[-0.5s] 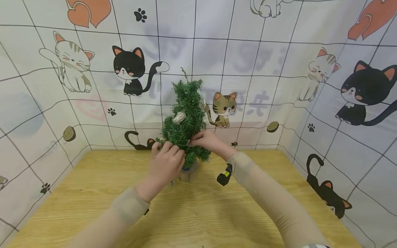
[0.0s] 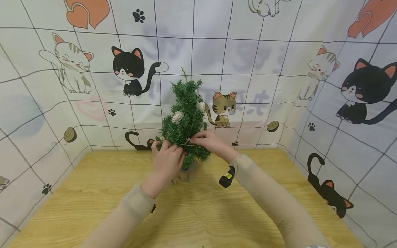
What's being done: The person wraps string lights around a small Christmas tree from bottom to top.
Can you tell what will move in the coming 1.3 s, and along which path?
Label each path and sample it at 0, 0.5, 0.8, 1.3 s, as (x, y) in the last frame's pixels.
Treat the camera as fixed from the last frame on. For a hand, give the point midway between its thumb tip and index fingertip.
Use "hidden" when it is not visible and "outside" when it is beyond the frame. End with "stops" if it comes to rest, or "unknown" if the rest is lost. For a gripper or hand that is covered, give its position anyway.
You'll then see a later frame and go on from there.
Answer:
right hand: (192, 141) (204, 135) (211, 151) (187, 163)

